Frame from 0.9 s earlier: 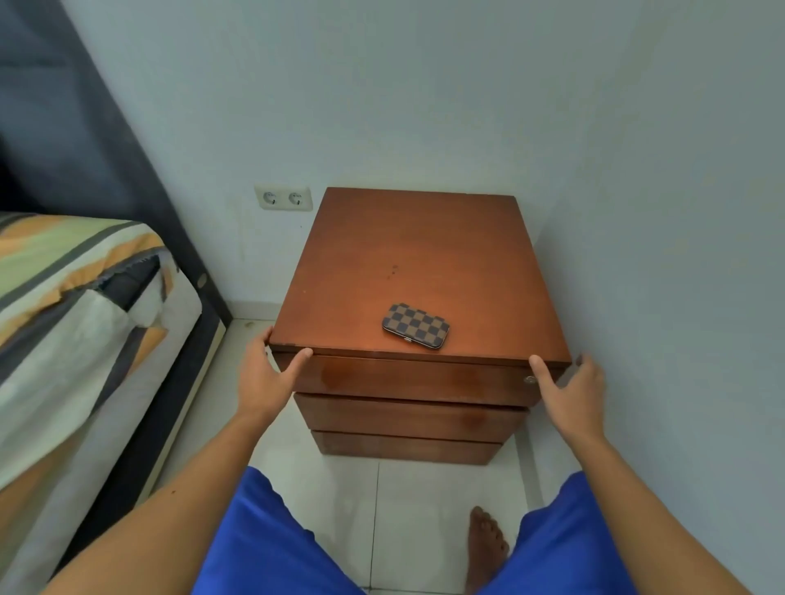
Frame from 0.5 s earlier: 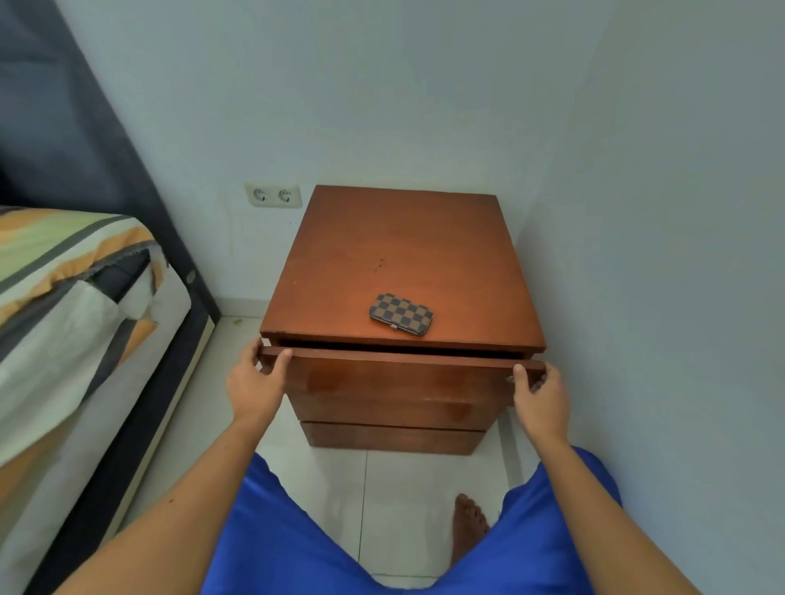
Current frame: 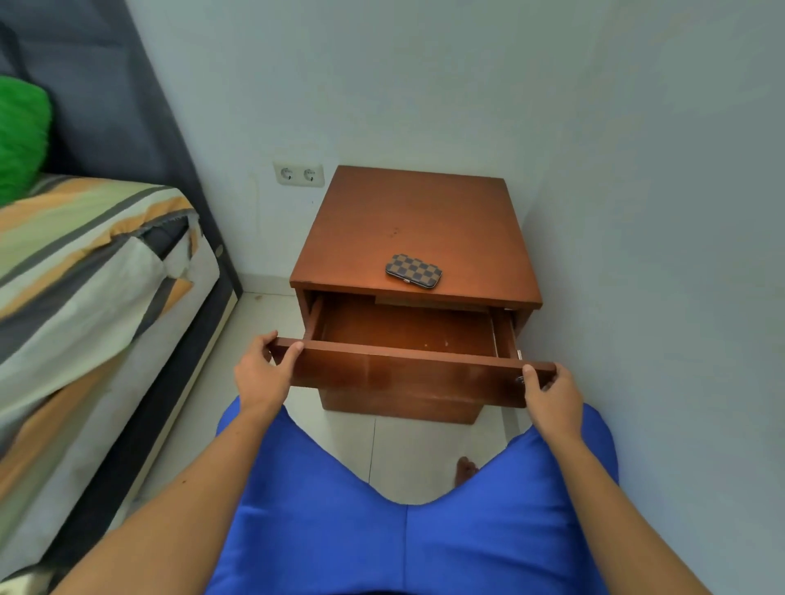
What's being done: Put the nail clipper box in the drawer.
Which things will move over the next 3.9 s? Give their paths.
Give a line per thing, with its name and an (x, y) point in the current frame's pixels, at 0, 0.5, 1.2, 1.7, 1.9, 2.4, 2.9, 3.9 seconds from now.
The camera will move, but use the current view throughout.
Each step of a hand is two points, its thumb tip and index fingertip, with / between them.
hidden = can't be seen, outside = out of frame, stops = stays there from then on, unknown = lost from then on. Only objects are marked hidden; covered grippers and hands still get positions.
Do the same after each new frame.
brown checkered nail clipper box: (413, 271) (413, 271) (413, 271) (409, 270) (409, 279) (403, 354) (398, 334) hidden
brown wooden drawer: (411, 368) (411, 391) (407, 392) (407, 392) (407, 392) (407, 392) (407, 392) (411, 327)
left hand: (301, 343)/(279, 335) (294, 370)/(270, 357) (360, 256)/(350, 238) (380, 259)/(363, 238) stops
right hand: (526, 366)/(536, 368) (532, 393)/(549, 390) (458, 274)/(472, 255) (408, 287)/(422, 257) (408, 296)/(416, 265) (409, 372)/(405, 340) (400, 343)/(404, 308) (418, 315)/(423, 280)

